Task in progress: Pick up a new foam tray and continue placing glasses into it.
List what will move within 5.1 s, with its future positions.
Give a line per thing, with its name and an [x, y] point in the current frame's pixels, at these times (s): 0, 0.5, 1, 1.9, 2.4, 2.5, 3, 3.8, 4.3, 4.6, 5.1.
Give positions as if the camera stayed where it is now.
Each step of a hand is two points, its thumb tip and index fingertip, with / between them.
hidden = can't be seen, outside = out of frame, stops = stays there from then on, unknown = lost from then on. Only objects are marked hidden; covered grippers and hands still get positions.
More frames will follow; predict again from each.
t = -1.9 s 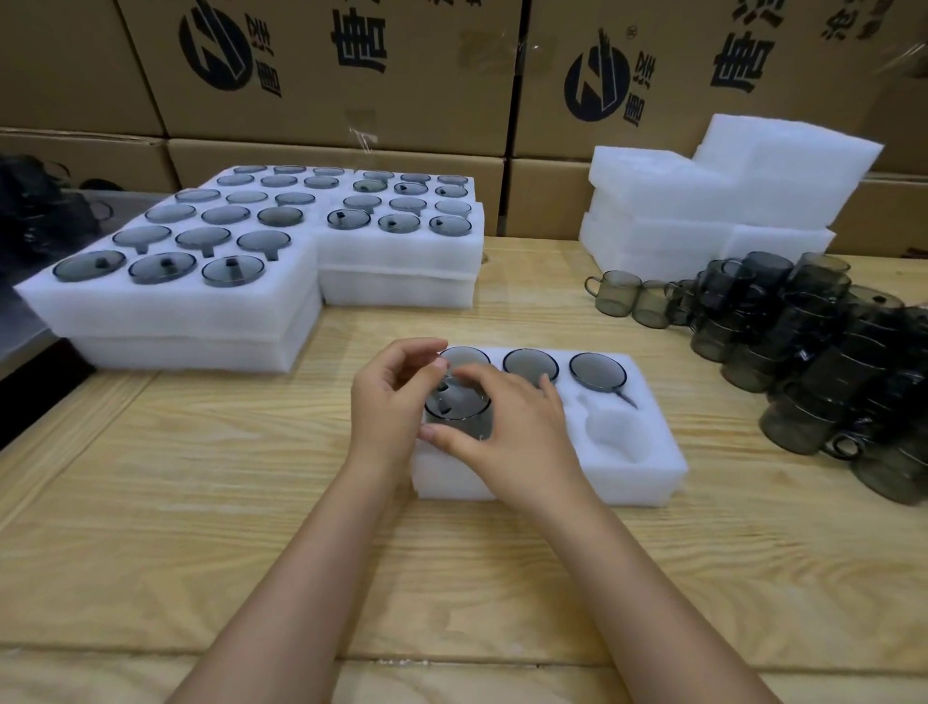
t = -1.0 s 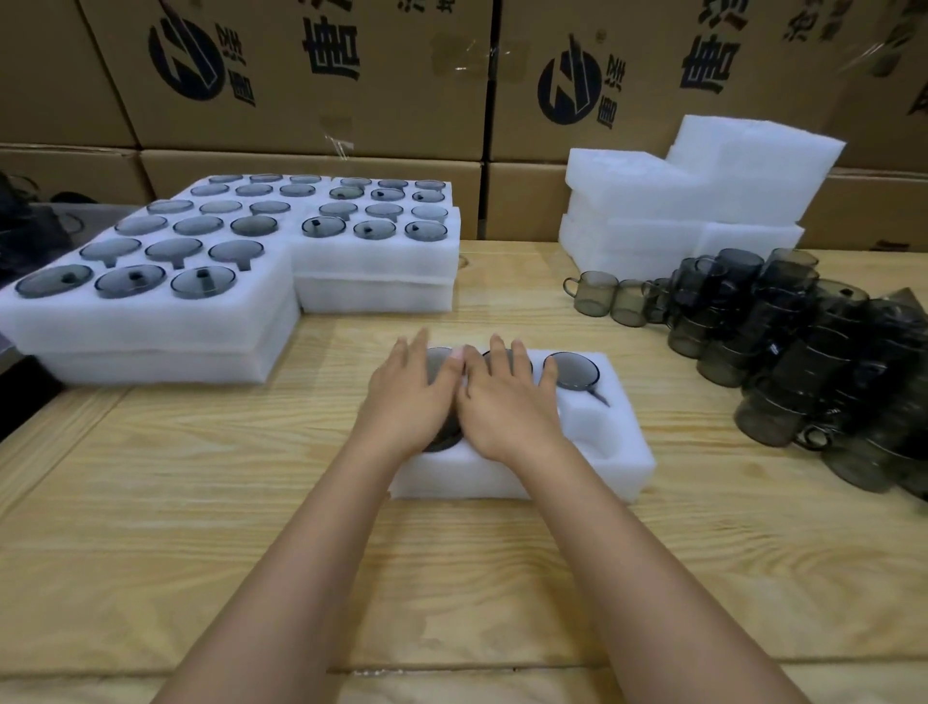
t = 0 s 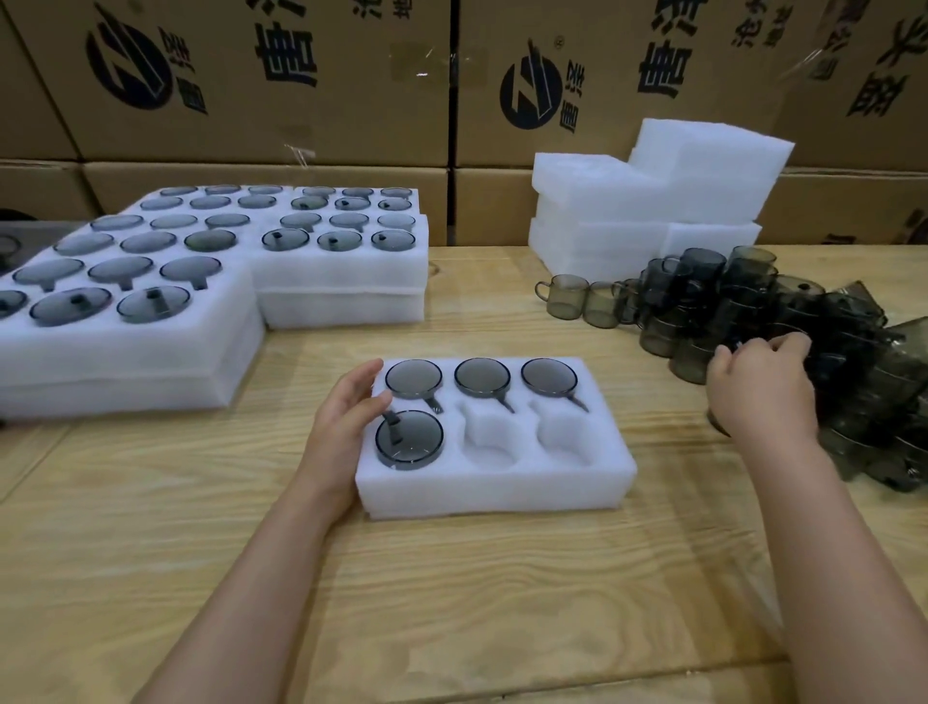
smoky glass mug: [764, 363] [599, 339] [502, 402] [492, 416] [494, 426] [497, 439] [502, 443] [518, 449] stops
smoky glass mug: [742, 411] [742, 411] [742, 411] [742, 411] [742, 411] [742, 411] [742, 411] [752, 405] [673, 406] [657, 385] [590, 402]
left hand: [387, 397]/[386, 361] [389, 397]/[388, 363] [392, 395]/[390, 362] [391, 397]/[393, 365] [454, 276]/[485, 279] [527, 343]/[535, 334] [523, 390]/[492, 346] [354, 393]/[371, 362] [352, 374]/[361, 356] [457, 355]/[463, 321] [572, 409]/[571, 344]
right hand: [728, 347]/[760, 357] [589, 345]/[616, 323] [483, 420]/[497, 423] [442, 414]/[483, 381] [514, 326]/[521, 321] [501, 376]/[519, 323] [489, 394]/[507, 348] [672, 408]/[731, 393] [636, 407]/[679, 390] [650, 380]/[656, 380] [591, 408]/[596, 390]

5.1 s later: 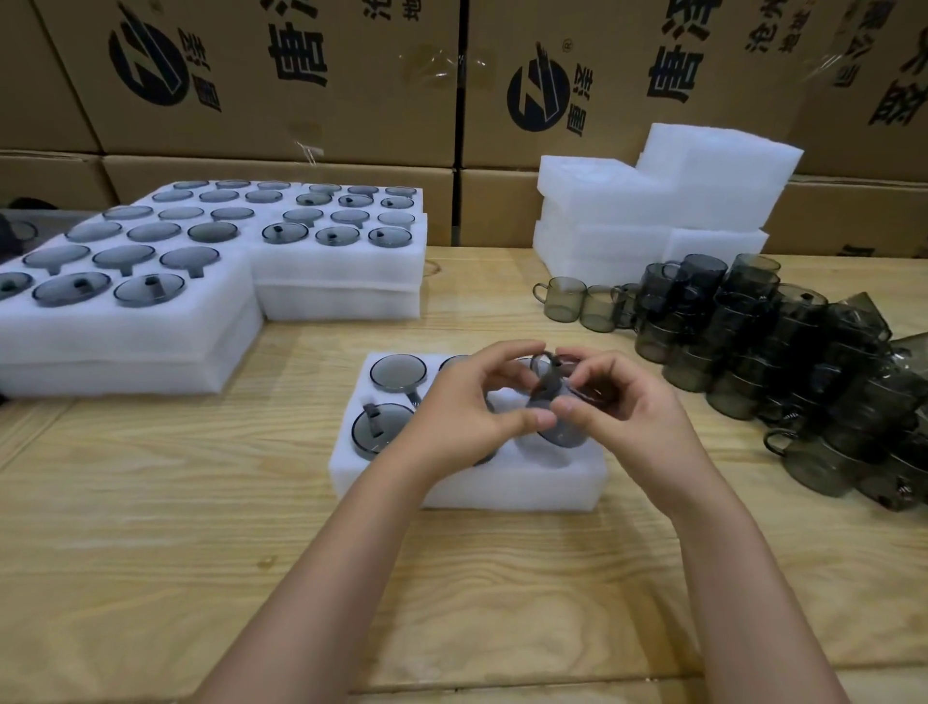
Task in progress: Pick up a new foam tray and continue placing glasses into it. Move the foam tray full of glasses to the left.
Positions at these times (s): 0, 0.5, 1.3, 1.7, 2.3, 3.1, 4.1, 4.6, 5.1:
white foam tray: [467, 434] [467, 434] [467, 434] [467, 434] [467, 434] [434, 401] [316, 332] stops
white foam tray: [603, 189] [603, 189] [603, 189] [603, 189] [603, 189] [603, 189] [603, 189] [603, 189] [622, 168]
smoky glass mug: [560, 401] [547, 423] hidden hidden hidden [373, 331] stops
left hand: [547, 408]/[547, 343] [491, 371]/[514, 347] [606, 366]/[612, 354] [581, 356]/[573, 331] [567, 363]/[572, 353] [307, 374]/[311, 372] [307, 399]/[287, 384] [323, 390]/[312, 403] [318, 390]/[314, 404]
right hand: [561, 407]/[570, 389] [516, 429]/[513, 380] [532, 405]/[547, 347] [512, 402]/[515, 343] [492, 393]/[520, 335] [489, 456]/[532, 369] [365, 368]/[400, 305] [566, 194]/[576, 199] [582, 192]/[586, 204]

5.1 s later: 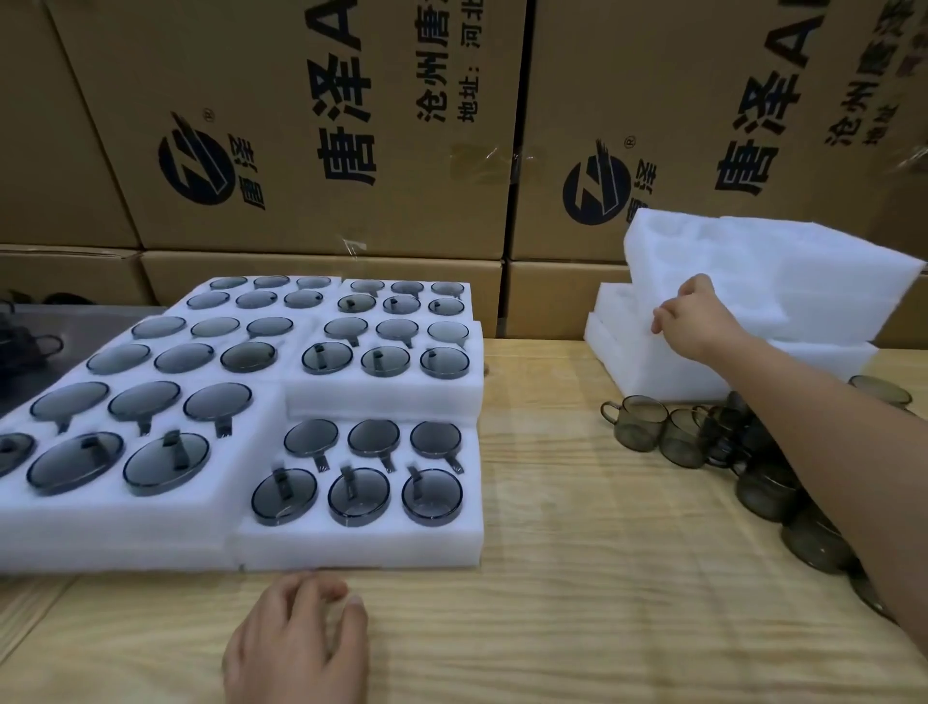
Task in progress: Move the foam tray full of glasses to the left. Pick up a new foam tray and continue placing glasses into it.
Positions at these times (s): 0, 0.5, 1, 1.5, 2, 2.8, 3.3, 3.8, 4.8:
white foam tray: [703, 276] [645, 484] outside outside outside stops
smoky glass mug: hidden hidden [927, 542] [927, 542] [900, 516] [807, 576] outside outside outside
left hand: [368, 605]/[358, 598] [340, 570]/[356, 576] [428, 671]/[453, 663] [482, 702]/[508, 678] [461, 635]/[507, 640] [407, 592]/[441, 589] [495, 583]/[524, 565] [568, 650]/[517, 538] [502, 553]/[498, 508]
right hand: [662, 307]/[664, 317] [799, 648]/outside outside outside [856, 507]/[854, 508] [788, 502]/[821, 540] [584, 588]/[597, 598] [556, 567]/[569, 540] [555, 491]/[535, 470]

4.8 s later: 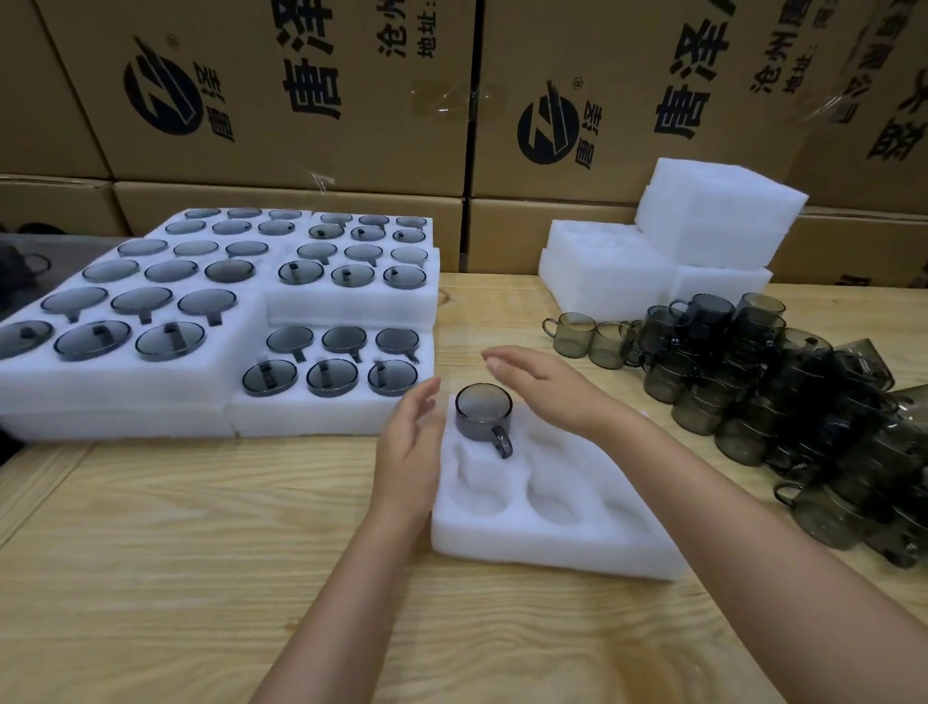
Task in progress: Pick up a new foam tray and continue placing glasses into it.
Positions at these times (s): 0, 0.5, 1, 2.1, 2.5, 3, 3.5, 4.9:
smoky glass mug: hidden hidden hidden [562, 413] [522, 440] [516, 451] stops
left hand: [443, 406]/[442, 376] [524, 393]/[498, 360] [474, 462]/[465, 397] [426, 484]/[423, 402] [415, 496]/[422, 417] [440, 371]/[456, 345] [556, 402]/[533, 366] [554, 379]/[578, 367]
right hand: [485, 360]/[474, 352] [473, 431]/[480, 372] [560, 333]/[557, 340] [571, 413]/[579, 416] [527, 434]/[536, 440] [526, 387]/[518, 379] [513, 445]/[497, 402] [739, 413]/[761, 404]

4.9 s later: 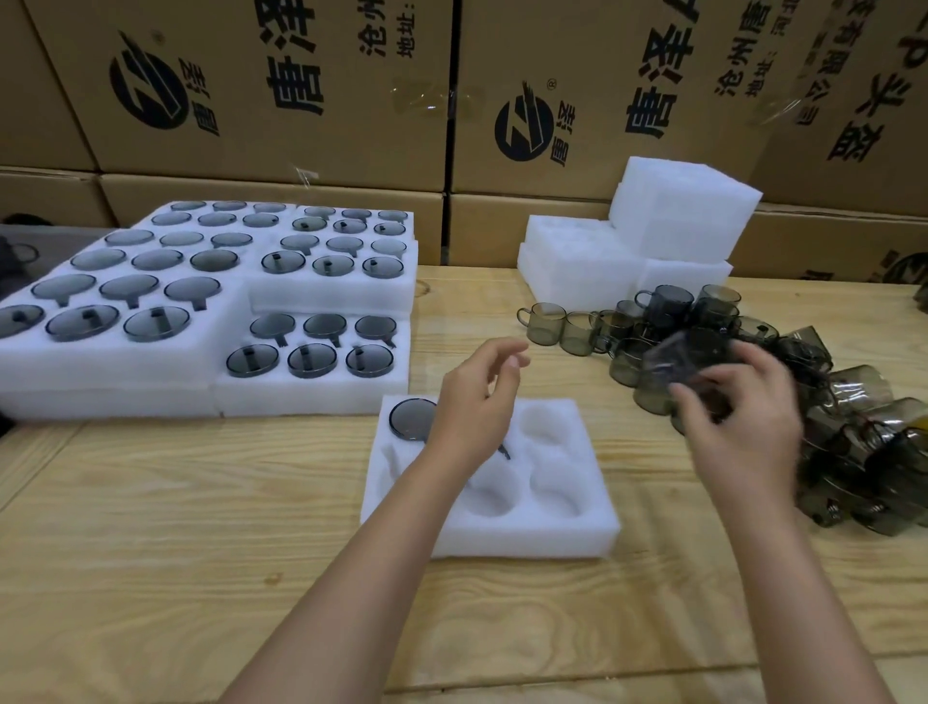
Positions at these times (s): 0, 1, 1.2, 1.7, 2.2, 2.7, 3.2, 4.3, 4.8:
smoky glass mug: [679, 369] [553, 405] [552, 410] [571, 442] [554, 429] [538, 416] stops
smoky glass mug: [766, 479] [766, 479] [766, 479] [766, 479] [766, 479] [762, 484] [757, 489] [568, 468] [574, 491]
left hand: [512, 357]/[533, 345] [540, 407]/[541, 369] [522, 388]/[541, 375] [582, 363]/[582, 358] [543, 391]/[539, 370] [368, 426]/[376, 413] [366, 433]/[378, 419] [331, 411]/[375, 425] [617, 393]/[617, 370]
right hand: [680, 389]/[700, 379] [544, 397]/[546, 360] [531, 415]/[527, 375] [519, 414]/[520, 378] [507, 412]/[499, 386] [715, 428]/[730, 409] [747, 485]/[760, 485] [535, 487]/[558, 426] [565, 423]/[557, 404]

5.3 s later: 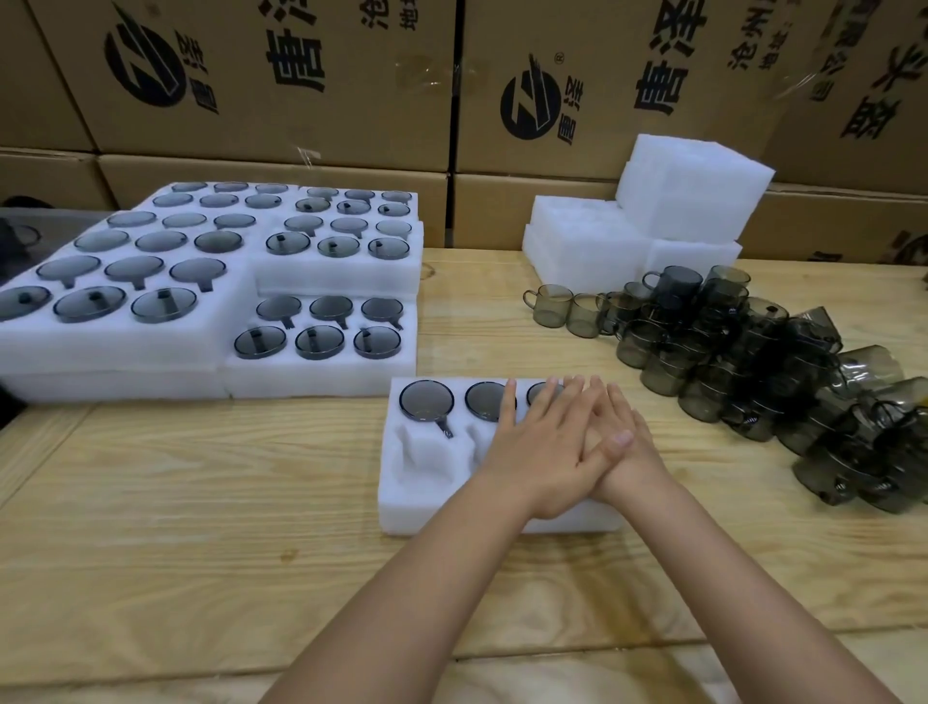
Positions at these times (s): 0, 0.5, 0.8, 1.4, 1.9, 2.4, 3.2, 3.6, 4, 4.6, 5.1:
smoky glass mug: [584, 315] [584, 315] [584, 315] [584, 315] [580, 316] [576, 358] [513, 412] [504, 440] [505, 448] [495, 472] [496, 460]
left hand: [619, 432]/[597, 380] [618, 434]/[613, 415] [496, 382]/[485, 354] [422, 420]/[409, 369] [416, 422]/[411, 373] [422, 418]/[413, 378] [519, 452]/[503, 387] [513, 474]/[477, 418] [490, 339]/[500, 332] [529, 390]/[554, 388] [389, 400]/[393, 387]
right hand: [541, 440]/[566, 374] [572, 406]/[558, 352] [513, 420]/[510, 380] [560, 327]/[561, 322] [576, 324]/[579, 331] [583, 373]/[581, 367] [501, 440]/[511, 377] [500, 460]/[485, 402] [491, 404]/[474, 386] [464, 430]/[474, 360] [466, 388]/[476, 365]

